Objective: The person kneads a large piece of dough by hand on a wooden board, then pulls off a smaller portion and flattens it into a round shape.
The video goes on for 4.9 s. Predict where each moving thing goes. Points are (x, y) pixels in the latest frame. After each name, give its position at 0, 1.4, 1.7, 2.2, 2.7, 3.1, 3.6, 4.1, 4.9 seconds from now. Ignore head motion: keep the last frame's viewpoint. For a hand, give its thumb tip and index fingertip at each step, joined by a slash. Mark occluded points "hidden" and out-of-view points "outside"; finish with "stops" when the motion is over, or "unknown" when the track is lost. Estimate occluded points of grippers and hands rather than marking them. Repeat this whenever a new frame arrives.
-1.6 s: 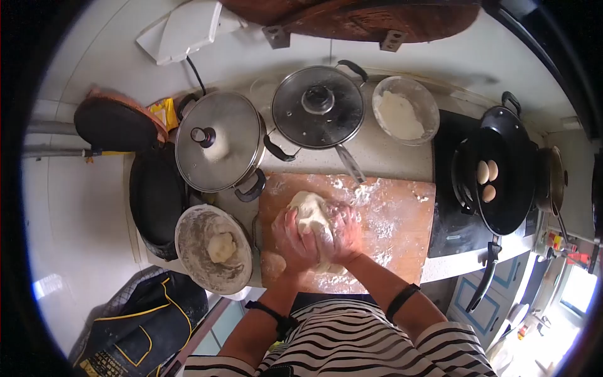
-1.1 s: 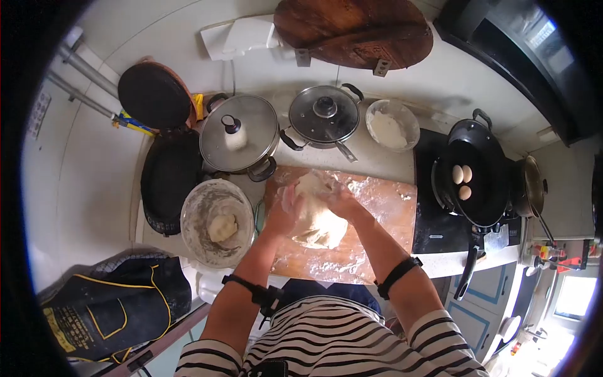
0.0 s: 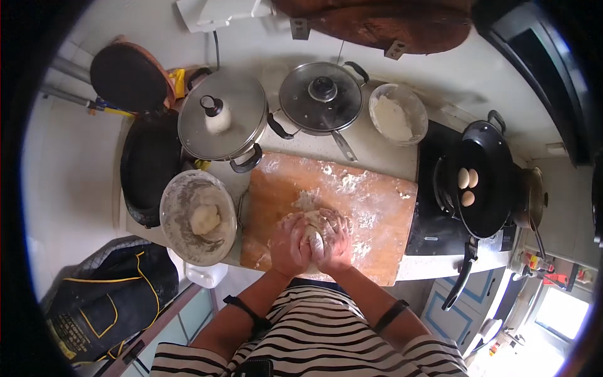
large lump of dough: (313, 243) (304, 257) (302, 245) (304, 220) (303, 253) (306, 247) (306, 223) (314, 237) (352, 265)
left hand: (309, 238)/(305, 219) (302, 259)/(297, 241) (302, 245)/(297, 227) (292, 184)/(286, 184) (297, 242)/(291, 224) (308, 241)/(303, 225) (304, 198)/(298, 191) (322, 223)/(312, 210) (345, 267)/(346, 246)
right hand: (309, 238)/(314, 217) (312, 261)/(317, 239) (308, 247)/(314, 229) (307, 188)/(316, 179) (313, 280)/(307, 264) (314, 243)/(322, 227) (316, 207)/(325, 191) (334, 223)/(336, 210) (375, 263)/(378, 251)

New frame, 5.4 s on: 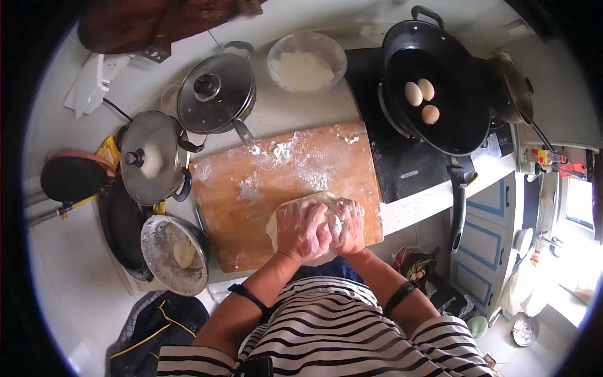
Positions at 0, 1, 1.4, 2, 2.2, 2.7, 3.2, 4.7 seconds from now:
large lump of dough: (311, 226) (290, 207) (301, 191) (300, 186) (301, 194) (298, 210) (298, 186) (327, 168)
left hand: (325, 229)/(322, 206) (254, 208)/(245, 190) (303, 210)/(283, 187) (313, 199)/(291, 171) (291, 194)/(278, 169) (253, 168)/(269, 167) (262, 181)/(269, 166) (319, 159)/(306, 134)
right hand: (326, 222)/(330, 208) (293, 191)/(304, 158) (303, 199)/(323, 173) (315, 189)/(327, 166) (312, 189)/(324, 166) (294, 199)/(301, 174) (319, 206)/(323, 159) (334, 146)/(345, 127)

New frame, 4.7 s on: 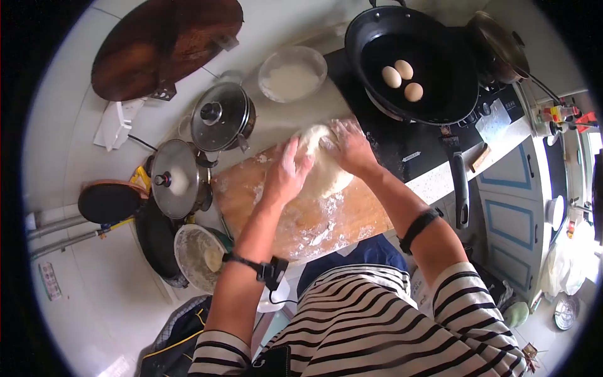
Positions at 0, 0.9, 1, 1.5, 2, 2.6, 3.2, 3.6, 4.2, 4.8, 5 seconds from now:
large lump of dough: (321, 162) (319, 198) (320, 195) (321, 184) (314, 225) (319, 211) (320, 204) (321, 198) (280, 233) (250, 201) (254, 199)
left hand: (310, 156)/(297, 136) (323, 197)/(315, 178) (326, 193)/(315, 172) (315, 157)/(310, 149) (300, 243)/(290, 224) (320, 216)/(310, 197) (312, 188)/(298, 170) (290, 199)/(269, 188) (245, 224)/(262, 210) (238, 214)/(238, 204) (214, 246)/(212, 237)
right hand: (324, 142)/(332, 123) (328, 197)/(332, 177) (329, 193)/(334, 172) (324, 158)/(331, 148) (331, 249)/(333, 231) (326, 209)/(328, 189) (324, 178)/(324, 163) (338, 189)/(344, 179) (256, 258)/(254, 243) (263, 190)/(265, 176) (287, 202)/(290, 187)

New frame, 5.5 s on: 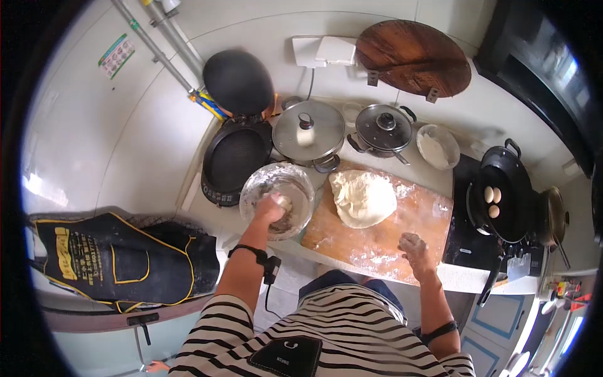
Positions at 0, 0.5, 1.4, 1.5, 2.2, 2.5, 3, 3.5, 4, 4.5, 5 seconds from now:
small piece of dough: (282, 202) (359, 209) (416, 225) (414, 224) (407, 241) (417, 236) (420, 237) (406, 235) (413, 230) (419, 235) (419, 241)
left hand: (280, 209)/(279, 193) (351, 212)/(356, 191) (414, 239)/(416, 222) (412, 238)/(414, 221) (398, 238)/(399, 222) (406, 239)/(412, 225) (421, 250)/(428, 230) (415, 253)/(422, 234) (417, 200)/(421, 203) (427, 214)/(428, 204) (396, 236)/(397, 223)
right hand: (401, 242)/(401, 236) (409, 231)/(409, 225) (411, 231)/(419, 217) (412, 229)/(418, 215) (408, 241)/(416, 230) (415, 247)/(420, 234) (423, 234)/(434, 221) (412, 231)/(423, 217) (438, 233)/(438, 229) (429, 235)/(423, 229) (424, 236)/(441, 223)

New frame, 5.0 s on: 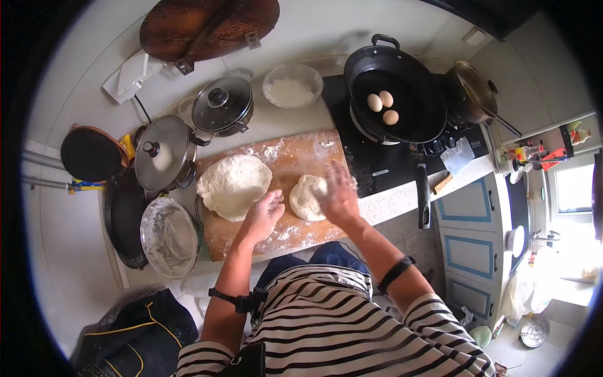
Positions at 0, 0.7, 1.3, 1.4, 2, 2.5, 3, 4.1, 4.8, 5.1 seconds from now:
small piece of dough: (309, 198) (306, 195) (309, 192) (307, 197) (305, 195) (308, 194) (311, 195) (309, 178) (304, 197) (308, 194)
left hand: (281, 206)/(278, 192) (278, 222)/(272, 206) (271, 229)/(265, 213) (264, 231)/(258, 217) (237, 243)/(229, 226) (242, 236)/(236, 219) (269, 223)/(264, 205) (288, 192)/(283, 186) (299, 196)/(288, 174) (314, 194)/(300, 168)
right hand: (312, 189)/(327, 165) (296, 163)/(303, 148) (269, 180)/(280, 153) (276, 166)/(287, 139) (295, 197)/(300, 165) (274, 209)/(279, 176) (277, 202)/(280, 169) (325, 180)/(324, 170) (320, 170)/(329, 153) (329, 190)/(335, 177)

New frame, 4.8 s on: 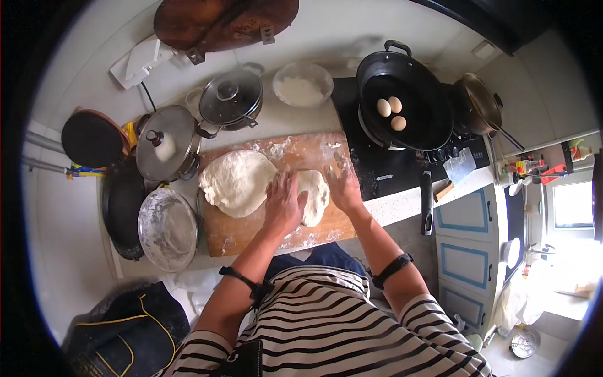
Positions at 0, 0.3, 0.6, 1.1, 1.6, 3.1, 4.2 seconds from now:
left hand: (305, 196)/(295, 173) (318, 195)/(306, 168) (322, 196)/(308, 166) (341, 181)/(325, 154) (339, 174)/(325, 149) (308, 210)/(287, 186) (293, 221)/(295, 208)
right hand: (327, 171)/(337, 154) (333, 191)/(340, 179) (335, 187)/(341, 171) (352, 187)/(356, 177) (371, 190)/(371, 182) (319, 190)/(324, 173) (344, 217)/(346, 205)

